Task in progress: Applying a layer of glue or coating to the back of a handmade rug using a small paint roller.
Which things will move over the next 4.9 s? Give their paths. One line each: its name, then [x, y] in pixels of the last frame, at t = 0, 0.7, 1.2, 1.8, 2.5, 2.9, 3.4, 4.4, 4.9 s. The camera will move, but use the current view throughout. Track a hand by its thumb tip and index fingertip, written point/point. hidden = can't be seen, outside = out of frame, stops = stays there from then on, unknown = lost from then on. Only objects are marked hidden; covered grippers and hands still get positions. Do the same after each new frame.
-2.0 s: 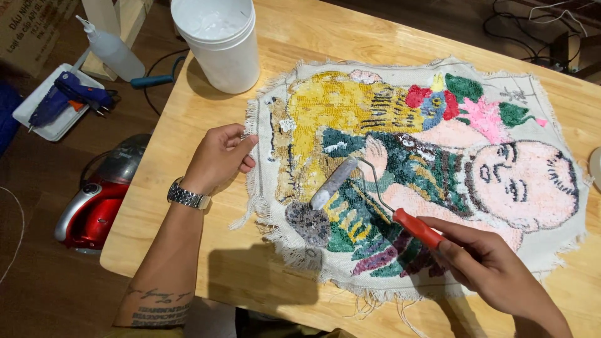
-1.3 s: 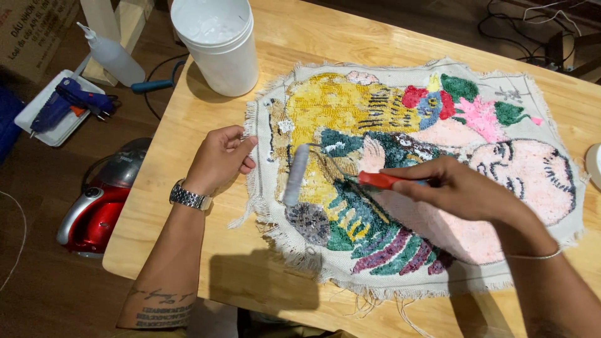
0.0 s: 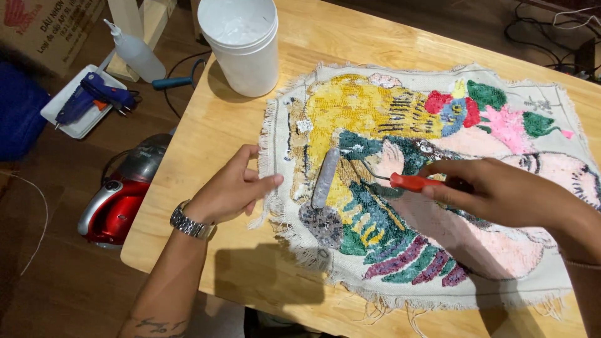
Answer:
small paint roller with red handle: [389, 179] [356, 168] [377, 167] [399, 164] [409, 165] [415, 168] [396, 165] [435, 137] [419, 126]
left hand: [278, 174]/[266, 155] [285, 203]/[270, 167] [285, 205]/[284, 188] [284, 206]/[281, 205] [279, 204]/[283, 202] [275, 195]/[284, 193] [274, 190]/[277, 199] [267, 178]/[276, 175] [266, 176]/[276, 172]
right hand: [424, 195]/[423, 181] [398, 185]/[377, 166] [410, 178]/[394, 163] [431, 173]/[407, 159] [453, 177]/[435, 164] [444, 180]/[426, 164] [431, 182]/[410, 164] [474, 152]/[457, 136] [459, 137]/[441, 125]

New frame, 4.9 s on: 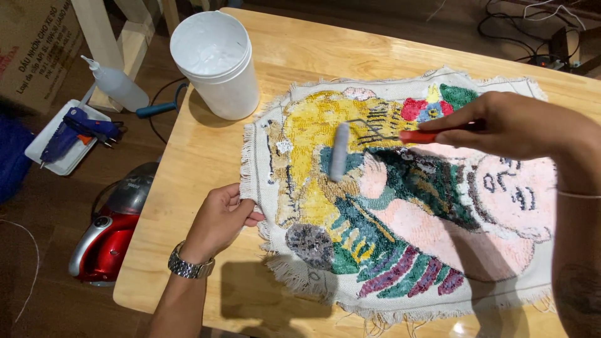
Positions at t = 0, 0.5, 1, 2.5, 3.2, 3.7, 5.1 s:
small paint roller with red handle: [399, 136] [395, 145] [344, 160] [309, 153] [307, 156] [319, 192] [319, 203]
left hand: [254, 200]/[265, 195] [244, 153]/[254, 163] [257, 150]/[252, 156] [261, 156]/[252, 160] [259, 153]/[251, 158] stops
right hand: [439, 145]/[421, 133] [464, 173]/[442, 147] [385, 224]/[357, 184] [337, 208]/[310, 176] [337, 221]/[310, 189] [366, 265]/[324, 224] [365, 267]/[331, 233]

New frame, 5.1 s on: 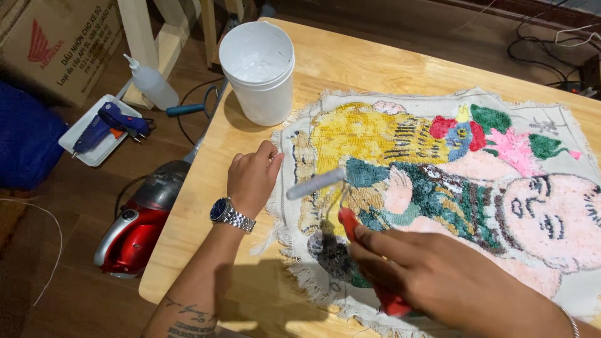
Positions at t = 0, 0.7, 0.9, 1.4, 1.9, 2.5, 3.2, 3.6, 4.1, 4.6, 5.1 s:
small paint roller with red handle: [344, 210] [343, 181] [359, 193] [354, 169] [348, 157] [345, 163] [376, 190] [416, 183] [449, 154] [359, 153] [349, 149]
white plastic glue tub: [258, 73] [258, 73] [258, 73] [258, 73] [258, 73] [258, 73] [258, 73] [259, 78] [294, 89] [327, 112] [313, 109]
left hand: [282, 156]/[274, 157] [282, 156]/[273, 159] [282, 156]/[273, 158] [282, 157]/[273, 159] [282, 157]/[273, 159] [283, 155]/[273, 157] [281, 156]/[270, 158] [273, 115]/[230, 71] [295, 128]/[258, 55] [320, 144]/[287, 84] [316, 142]/[271, 86]
right hand: [386, 279]/[354, 242] [383, 238]/[345, 199] [412, 269]/[367, 220] [400, 230]/[360, 197] [379, 214]/[346, 178] [377, 221]/[340, 187] [434, 251]/[390, 211] [470, 244]/[452, 213] [476, 223]/[479, 178] [403, 216]/[380, 160] [390, 203]/[378, 161]

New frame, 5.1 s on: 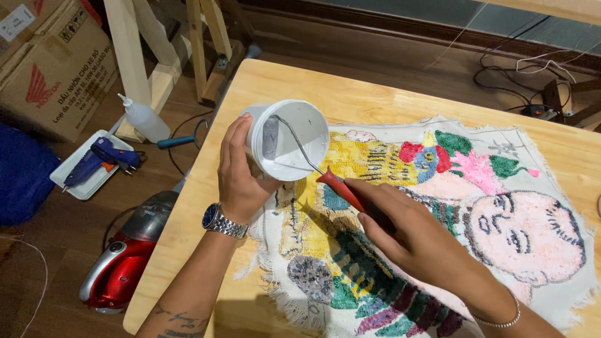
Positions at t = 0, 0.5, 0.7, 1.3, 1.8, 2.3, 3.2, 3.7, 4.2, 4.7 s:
small paint roller with red handle: [322, 174] [356, 165] [382, 169] [352, 215] [345, 225] [353, 237] [358, 208] [384, 177] [396, 179] [397, 176]
white plastic glue tub: [285, 140] [265, 132] [247, 125] [236, 123] [236, 123] [236, 123] [234, 124] stops
left hand: [295, 167]/[250, 118] [279, 162]/[225, 118] [269, 157]/[206, 115] [265, 153]/[201, 114] stops
right hand: [361, 223]/[349, 184] [388, 218]/[381, 183] [421, 219]/[409, 187] [390, 257]/[380, 220] [383, 270]/[369, 228] [397, 285]/[381, 241] [395, 250]/[389, 217] [411, 219]/[406, 192] [424, 219]/[418, 192] [429, 207]/[414, 190]

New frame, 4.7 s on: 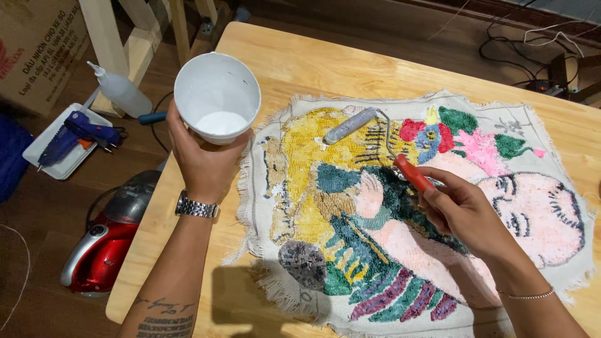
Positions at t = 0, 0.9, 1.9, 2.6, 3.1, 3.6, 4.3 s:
small paint roller with red handle: [396, 158] [406, 172] [405, 151] [398, 169] [415, 151] [368, 156] [339, 181]
white plastic glue tub: [217, 99] [215, 98] [210, 96] [227, 74] stops
left hand: [253, 134]/[182, 91] [253, 133]/[182, 89] [249, 132]/[180, 93] [241, 121]/[207, 94] [242, 160]/[249, 163] [246, 165]/[251, 167] [253, 192]/[239, 207]
right hand: [429, 191]/[414, 172] [441, 206]/[424, 188] [440, 164]/[424, 152] [448, 179]/[426, 161] [452, 154]/[432, 140] [417, 148]/[398, 135] [363, 167]/[361, 158]

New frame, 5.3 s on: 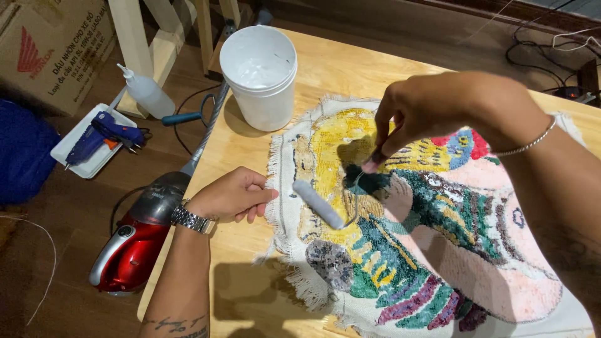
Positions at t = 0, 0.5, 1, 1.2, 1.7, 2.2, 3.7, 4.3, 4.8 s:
small paint roller with red handle: [363, 172] [355, 150] [352, 131] [347, 157] [357, 125] [350, 160] [364, 152] [358, 165] [363, 165]
right hand: [371, 169]/[385, 149] [362, 139]/[367, 121] [355, 127]/[360, 106] [362, 116]/[364, 97] [362, 122]/[367, 105] [360, 141]/[363, 131] [373, 146]/[379, 134] [372, 144]/[372, 136] [370, 152]/[374, 142]

